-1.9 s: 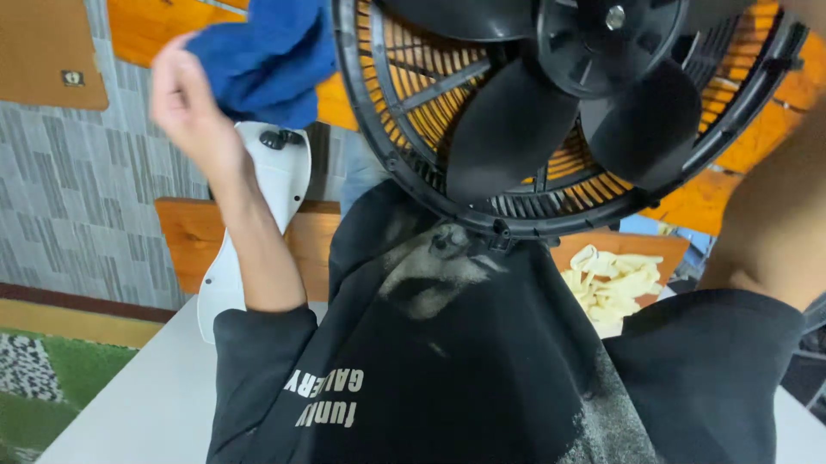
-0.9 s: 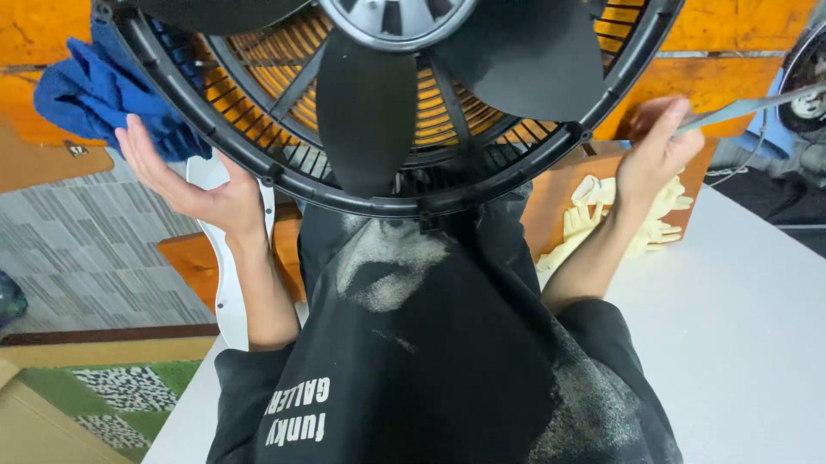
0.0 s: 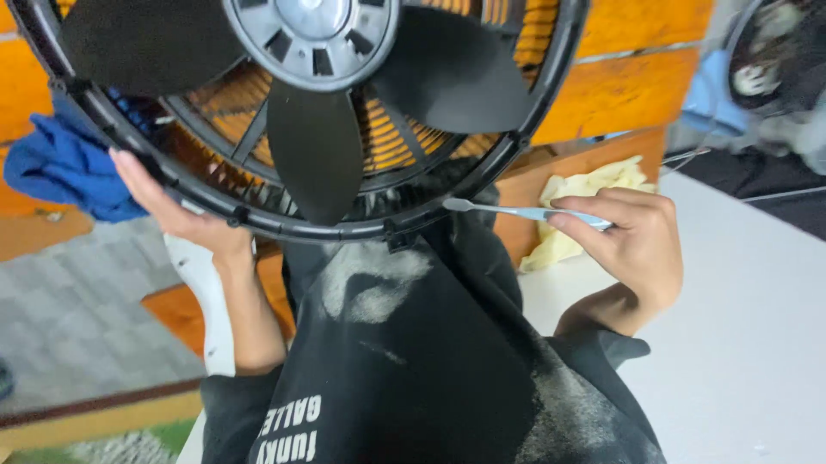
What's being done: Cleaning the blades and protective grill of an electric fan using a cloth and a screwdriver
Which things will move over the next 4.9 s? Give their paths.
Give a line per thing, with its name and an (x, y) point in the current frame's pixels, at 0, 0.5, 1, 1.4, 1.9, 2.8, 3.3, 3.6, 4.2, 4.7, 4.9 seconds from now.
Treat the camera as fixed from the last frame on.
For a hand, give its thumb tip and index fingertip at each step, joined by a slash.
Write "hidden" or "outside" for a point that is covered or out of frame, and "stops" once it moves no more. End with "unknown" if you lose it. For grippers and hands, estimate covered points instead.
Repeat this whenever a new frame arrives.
black fan head with blades and grill: (310, 58) (287, 22) (313, 1) (306, 8) (263, 114) (221, 165) (292, 119) (295, 43) (280, 32) stops
blue cloth: (71, 168) (71, 168) (71, 168) (71, 168) (71, 168) (71, 168) (71, 168) (71, 168) (71, 168) (15, 238) (95, 285)
light blue toothbrush: (527, 213) (751, 168) (614, 44) (625, 49) (742, 20) (735, 29) (715, 140) (658, 37) outside (290, 251) (240, 252)
left hand: (200, 181)/(126, 161) (244, 169)/(144, 172) (246, 167)/(185, 148) (220, 167)/(147, 135) (81, 268)/outside (53, 349)/outside (193, 259)/(125, 198) (222, 194)/(116, 136) (101, 196)/(78, 162) (43, 280)/(81, 280) (192, 259)/(194, 261)
right hand: (553, 219)/(564, 209) (649, 129)/(620, 144) (556, 73)/(566, 51) (555, 74)/(565, 52) (626, 77)/(622, 78) (594, 116)/(603, 102) (560, 129)/(587, 148) (545, 57)/(576, 88) (611, 38)/(589, 19) (343, 248)/(335, 222) (271, 255)/(257, 238)

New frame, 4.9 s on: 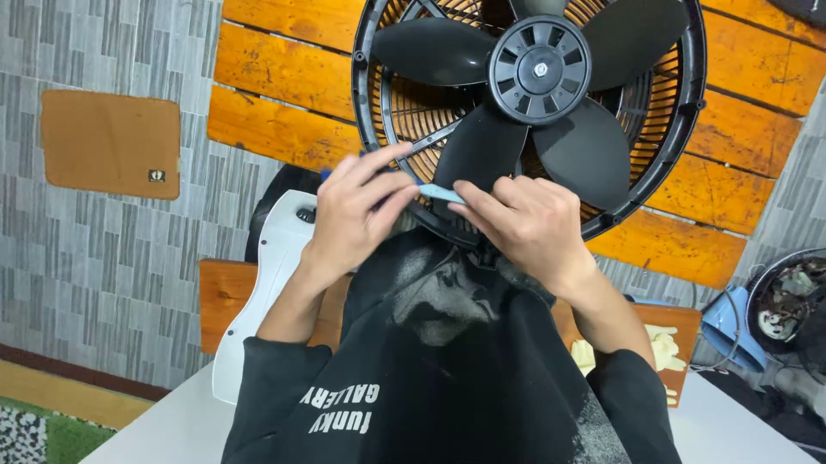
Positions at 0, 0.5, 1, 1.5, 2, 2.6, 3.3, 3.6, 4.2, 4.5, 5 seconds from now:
black fan head with blades and grill: (532, 84) (532, 84) (532, 84) (532, 84) (532, 84) (532, 84) (532, 84) (532, 84) (532, 84) (516, 102) (504, 115)
blue cloth: (328, 174) (300, 155) (315, 144) (291, 116) (295, 93) outside (556, 303) (603, 139) (771, 154) (714, 281) (551, 254)
light blue toothbrush: (439, 193) (741, 160) (686, 176) (697, 179) (703, 189) stops
pink-handled screwdriver: outside outside outside outside outside outside (739, 86) (766, 258) (655, 255) (690, 382) (616, 322)
left hand: (413, 181)/(409, 184) (237, 108)/(247, 122) (274, 3)/outside outside outside outside (697, 178)/(645, 187) (775, 50)/outside (706, 285)/(814, 261) (491, 130)/(505, 52) (511, 191)/(474, 103)
right hand: (463, 201)/(461, 187) (737, 204)/(744, 194) (672, 200)/(690, 194) (686, 213)/(700, 204) (729, 202)/(733, 189) (673, 195)/(667, 192) (611, 171)/(686, 88) (778, 307)/(770, 256) (662, 270)/(654, 251) (717, 377)/(727, 385) (624, 328)/(622, 320)

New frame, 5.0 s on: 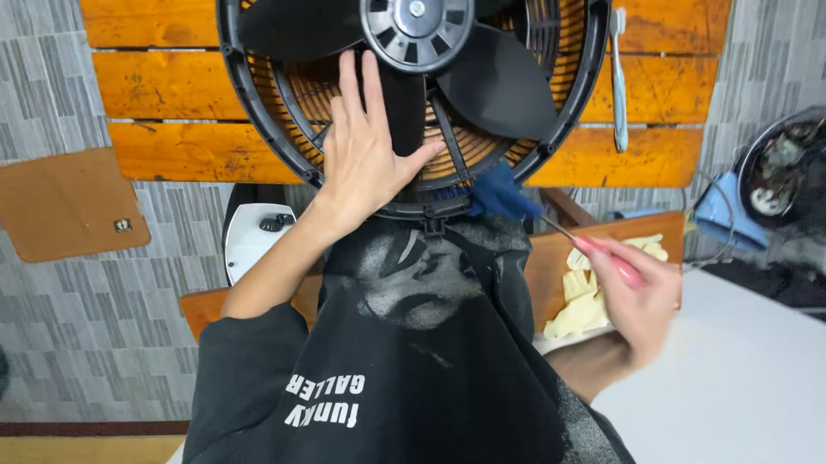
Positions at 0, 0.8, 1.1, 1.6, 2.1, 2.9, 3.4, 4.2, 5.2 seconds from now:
black fan head with blades and grill: (413, 58) (405, 57) (403, 49) (401, 45) (400, 48) (397, 49) (394, 50) (394, 50) (402, 38)
blue cloth: (501, 193) (479, 150) (472, 144) (471, 140) (473, 140) (469, 140) (470, 137) (485, 150) (484, 140)
pink-handled screwdriver: (581, 244) (493, 171) (488, 160) (499, 150) (495, 150) (491, 148) (490, 151) (505, 183) (509, 154)
right hand: (590, 248)/(587, 241) (485, 183)/(495, 173) (485, 174)/(495, 162) (498, 163)/(502, 152) (494, 165)/(500, 155) (490, 162)/(494, 153) (486, 169)/(494, 156) (498, 199)/(506, 189) (501, 174)/(505, 161)

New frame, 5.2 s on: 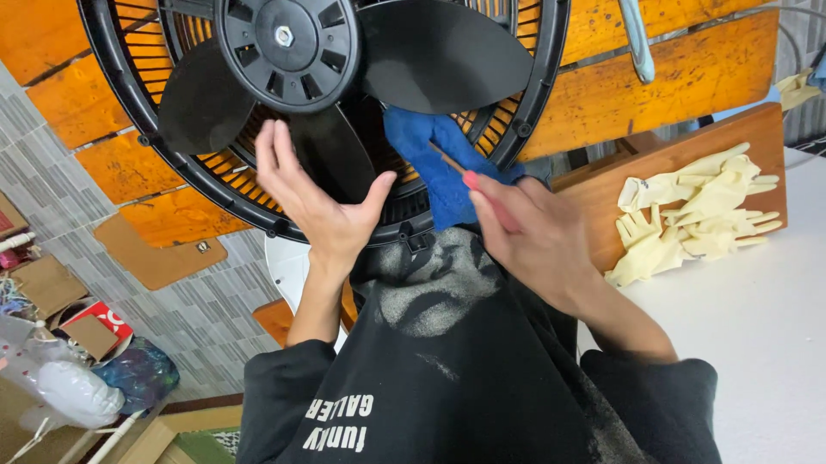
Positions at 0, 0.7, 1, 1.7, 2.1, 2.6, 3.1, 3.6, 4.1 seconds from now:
black fan head with blades and grill: (316, 67) (331, 75) (330, 75) (339, 101) (353, 101) (348, 110) (333, 112) (313, 95) (313, 94)
blue cloth: (441, 161) (473, 186) (474, 187) (424, 168) (438, 163) (437, 160) (459, 136) stops
pink-handled screwdriver: (470, 178) (541, 213) (541, 218) (453, 170) (463, 170) (453, 174) (448, 161) (443, 164) (440, 162)
left hand: (391, 165)/(281, 123) (408, 151)/(413, 145) (390, 147)/(395, 157) (371, 225)/(295, 180) (388, 211)/(316, 175) (396, 206)/(312, 181) (410, 202)/(318, 181) (402, 202)/(313, 178) (397, 200)/(313, 177)
right hand: (470, 197)/(472, 180) (560, 224)/(560, 217) (553, 232)/(555, 223) (458, 186)/(458, 171) (474, 180)/(477, 175) (458, 186)/(463, 185) (456, 178)/(462, 183) (445, 178)/(448, 178) (444, 175)/(449, 177)

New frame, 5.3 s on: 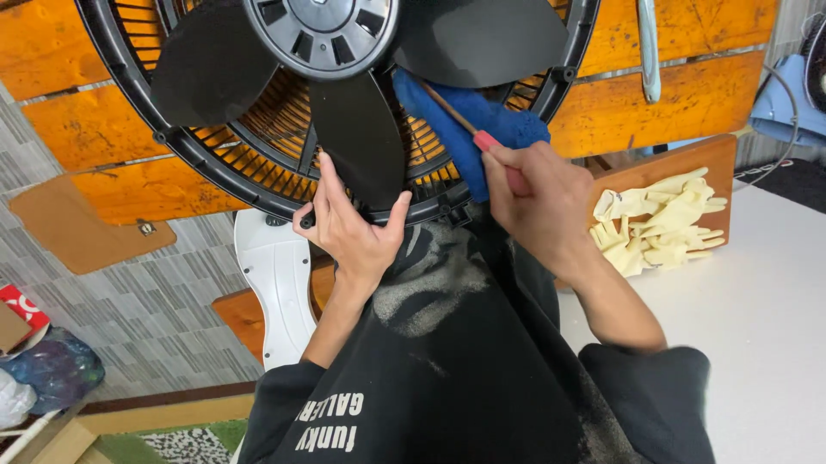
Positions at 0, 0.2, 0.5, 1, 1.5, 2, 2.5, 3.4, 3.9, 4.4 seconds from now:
black fan head with blades and grill: (333, 54) (333, 59) (328, 58) (328, 63) (333, 63) (333, 70) (366, 93) (375, 97) (359, 99) (361, 99)
blue cloth: (478, 126) (483, 131) (494, 138) (493, 143) (469, 126) (490, 147) (481, 150) (472, 156) stops
pink-handled screwdriver: (481, 139) (490, 151) (511, 167) (512, 188) (491, 133) (524, 165) (530, 159) (531, 166) (559, 148) (527, 175)
left hand: (409, 188)/(323, 155) (410, 189)/(323, 154) (408, 186)/(323, 153) (406, 186)/(321, 154) (405, 188)/(323, 156) (405, 188)/(323, 160) (419, 186)/(341, 160) (428, 187)/(346, 158) (417, 184)/(339, 161) (417, 187)/(338, 160)
right hand: (492, 154)/(496, 155) (494, 163)/(503, 170) (526, 179)/(543, 210) (517, 201)/(537, 230) (497, 153)/(504, 156) (540, 183)/(545, 190) (543, 175)/(548, 171) (540, 180)/(545, 176) (560, 167)/(567, 170) (535, 185)/(557, 199)

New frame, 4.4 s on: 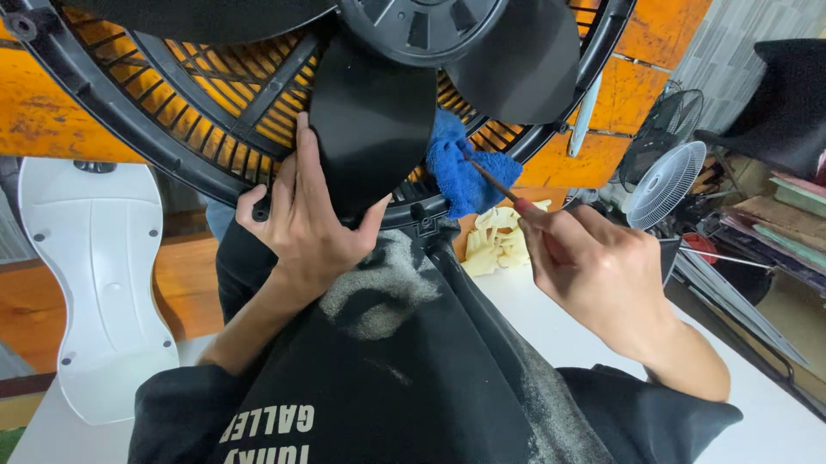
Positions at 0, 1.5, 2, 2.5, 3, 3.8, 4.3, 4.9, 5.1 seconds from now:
black fan head with blades and grill: (348, 64) (337, 58) (335, 19) (353, 37) (367, 53) (362, 67) (376, 64) stops
blue cloth: (467, 168) (478, 162) (460, 191) (439, 204) (428, 212) (448, 200) (451, 218) (463, 193) (483, 206)
pink-handled screwdriver: (521, 205) (563, 163) (543, 180) (575, 178) (514, 223) (550, 222) (518, 228) (550, 222) (553, 221)
left hand: (384, 184)/(305, 132) (389, 186)/(282, 134) (357, 204)/(242, 112) (280, 237)/(155, 66) (260, 228)/(143, 51) (256, 216)/(147, 52) (267, 210)/(200, 185) (418, 251)/(422, 243) (475, 256)/(488, 247)
right hand: (528, 217)/(545, 233) (558, 172)/(570, 198) (546, 197)/(558, 209) (580, 183)/(595, 203) (522, 235)/(524, 237) (552, 233)/(567, 254) (515, 246)/(531, 260) (555, 237)/(565, 265) (556, 236)/(569, 267)

